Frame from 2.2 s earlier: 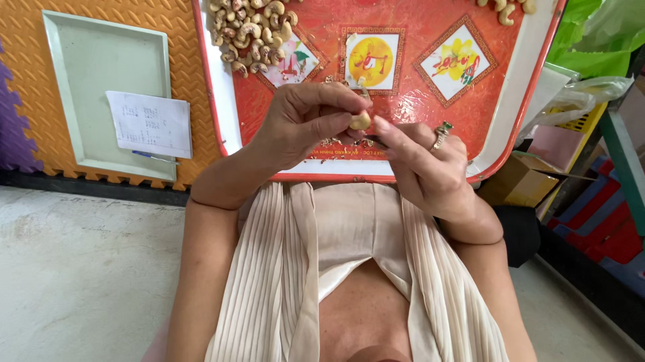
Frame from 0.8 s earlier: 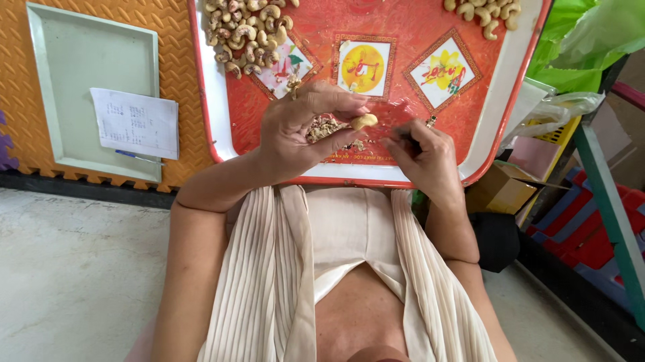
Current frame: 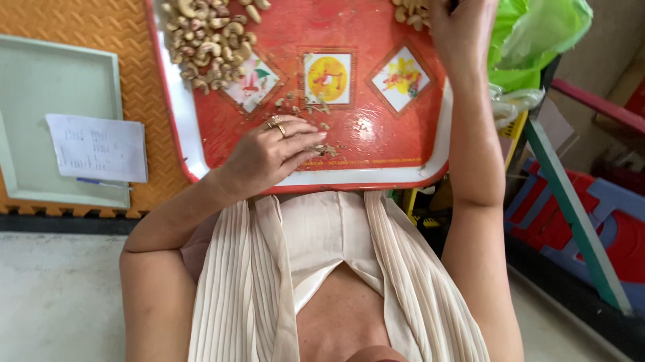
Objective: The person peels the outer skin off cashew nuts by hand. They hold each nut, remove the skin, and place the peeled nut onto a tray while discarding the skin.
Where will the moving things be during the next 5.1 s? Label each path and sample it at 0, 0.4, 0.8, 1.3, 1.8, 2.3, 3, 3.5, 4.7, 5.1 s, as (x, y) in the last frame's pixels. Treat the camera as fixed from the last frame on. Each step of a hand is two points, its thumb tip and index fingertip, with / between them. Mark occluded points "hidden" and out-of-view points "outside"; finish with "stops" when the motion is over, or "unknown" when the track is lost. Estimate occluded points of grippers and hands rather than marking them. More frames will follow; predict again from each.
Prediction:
cashew nut: hidden hidden hidden (298, 125) (315, 132) stops
small dark peeling knife: (453, 5) outside (434, 23) (346, 136) (331, 147) (327, 142) (329, 145) (338, 139) (329, 141) (328, 145)
left hand: (313, 150)/(322, 134) (248, 30)/(273, 22) (248, 15)/(252, 12) (293, 136)/(293, 104) (307, 141)/(313, 116) (307, 141)/(308, 121) (312, 142)/(310, 117) (312, 141)/(311, 118) (310, 142)/(312, 120) (307, 137)/(313, 116)
right hand: outside/(459, 8) outside (413, 14)/(411, 6) (358, 142)/(351, 109) (337, 153)/(328, 127) (336, 148)/(320, 123) (336, 143)/(318, 123) (343, 145)/(332, 121) (340, 149)/(328, 125) (339, 151)/(327, 125)

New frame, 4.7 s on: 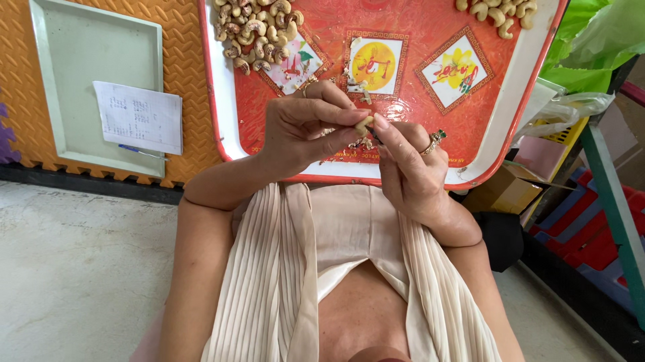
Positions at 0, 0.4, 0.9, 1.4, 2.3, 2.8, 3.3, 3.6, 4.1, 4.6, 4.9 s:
small dark peeling knife: (376, 137) (375, 141) (370, 134) (372, 133) (375, 131) (379, 132) (377, 133) (377, 132) (377, 128) (397, 126) (388, 134)
left hand: (355, 135)/(361, 113) (353, 130)/(362, 108) (352, 125)/(364, 107) (355, 118)/(361, 102) (356, 127)/(364, 102) (356, 125)/(366, 99) (358, 130)/(367, 103) (358, 128)/(363, 101) (358, 127)/(360, 102) (356, 119)/(364, 116) (346, 124)/(357, 105)
right hand: (386, 146)/(377, 119) (384, 148)/(376, 120) (383, 142)/(370, 118) (385, 129)/(368, 107) (385, 138)/(374, 111) (388, 138)/(378, 108) (386, 142)/(376, 112) (386, 134)/(370, 112) (383, 136)/(373, 106) (405, 138)/(403, 104) (393, 142)/(389, 108)

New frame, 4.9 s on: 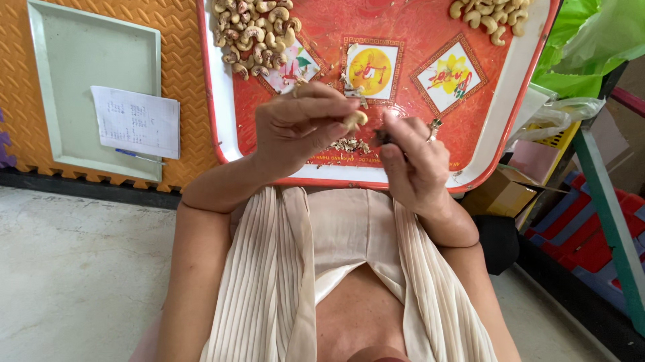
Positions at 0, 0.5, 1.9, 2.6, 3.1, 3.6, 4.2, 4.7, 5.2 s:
cashew nut: (356, 119) (356, 127) (357, 118) (356, 128) (356, 131) (359, 131) (364, 129) (367, 128) (359, 125)
small dark peeling knife: (385, 138) (370, 140) (369, 137) (367, 147) (373, 144) (379, 141) (378, 143) (377, 144) (390, 138)
left hand: (344, 128)/(354, 110) (350, 137)/(357, 111) (355, 128)/(362, 101) (355, 139)/(357, 114) (354, 141)/(357, 116) (357, 142)/(364, 117) (359, 141)/(366, 123) (360, 137)/(367, 122) (354, 130)/(365, 111)
right hand: (389, 146)/(386, 113) (379, 146)/(370, 117) (381, 145)/(367, 118) (377, 150)/(360, 128) (381, 149)/(363, 128) (387, 147)/(374, 121) (391, 144)/(369, 124) (386, 146)/(369, 125) (400, 145)/(387, 120)

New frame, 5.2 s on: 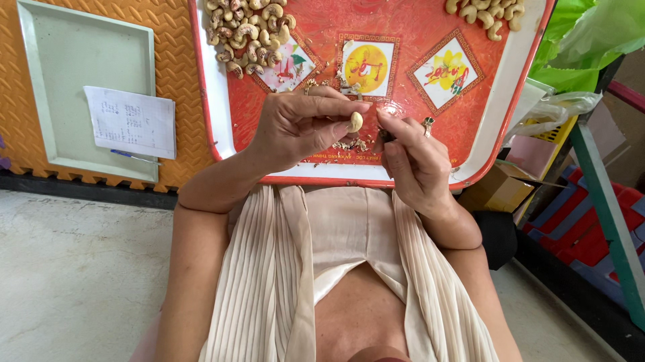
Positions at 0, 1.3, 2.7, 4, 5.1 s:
cashew nut: (355, 122) (499, 57) hidden hidden hidden
cashew nut: hidden hidden outside (344, 106) (349, 124)
small dark peeling knife: (386, 135) (532, 77) (503, 79) (373, 155) (359, 139)
left hand: (349, 127)/(360, 108) (139, 32)/(151, 24) (311, 19)/outside (335, 122)/(343, 94) (341, 140)/(354, 107)
right hand: (396, 142)/(383, 117) (509, 62)/(501, 61) (484, 65)/(483, 53) (382, 151)/(369, 103) (374, 146)/(367, 121)

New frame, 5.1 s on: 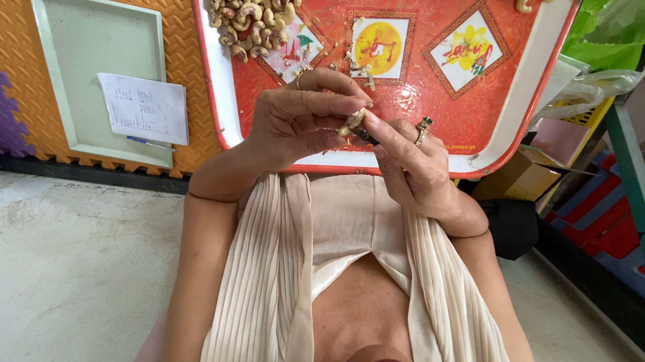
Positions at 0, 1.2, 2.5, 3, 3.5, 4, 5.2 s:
small dark peeling knife: (365, 136) (368, 139) hidden (384, 129) (370, 137) hidden (365, 132)
left hand: (344, 139)/(357, 104) (344, 142)/(350, 102) (348, 145)/(340, 98) (349, 148)/(343, 75) (344, 140)/(358, 106) (346, 140)/(354, 102) (343, 131)/(355, 96)
right hand: (381, 144)/(372, 117) (380, 148)/(372, 117) (375, 140)/(352, 123) (396, 137)/(387, 102) (381, 145)/(367, 119) (384, 139)/(358, 121) (378, 139)/(364, 114)

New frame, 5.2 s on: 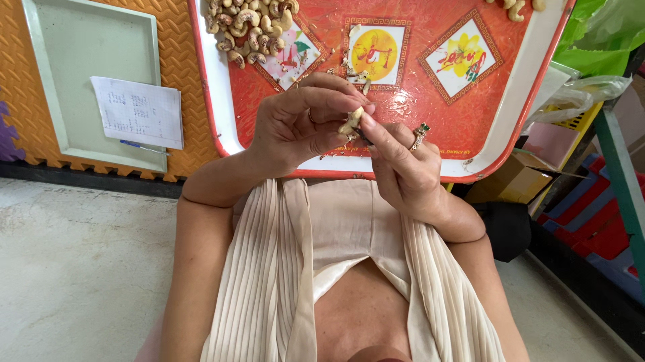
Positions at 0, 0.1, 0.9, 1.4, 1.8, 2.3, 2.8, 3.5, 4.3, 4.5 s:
small dark peeling knife: (364, 138) hidden hidden hidden (382, 141) (377, 139) (372, 137) (370, 136) hidden hidden
left hand: (343, 137)/(355, 102) (342, 136)/(355, 103) (344, 137)/(356, 103) (348, 135)/(361, 104) (350, 138)/(362, 94) (347, 135)/(359, 86) (343, 132)/(358, 100) (349, 145)/(359, 98) (353, 149)/(349, 91) (355, 150)/(351, 94)
right hand: (377, 144)/(363, 120) (375, 142)/(361, 119) (378, 143)/(363, 121) (383, 140)/(365, 122) (387, 145)/(382, 114) (391, 144)/(380, 118) (381, 143)/(371, 115) (380, 144)/(373, 114) (379, 139)/(360, 115) (382, 141)/(363, 117)

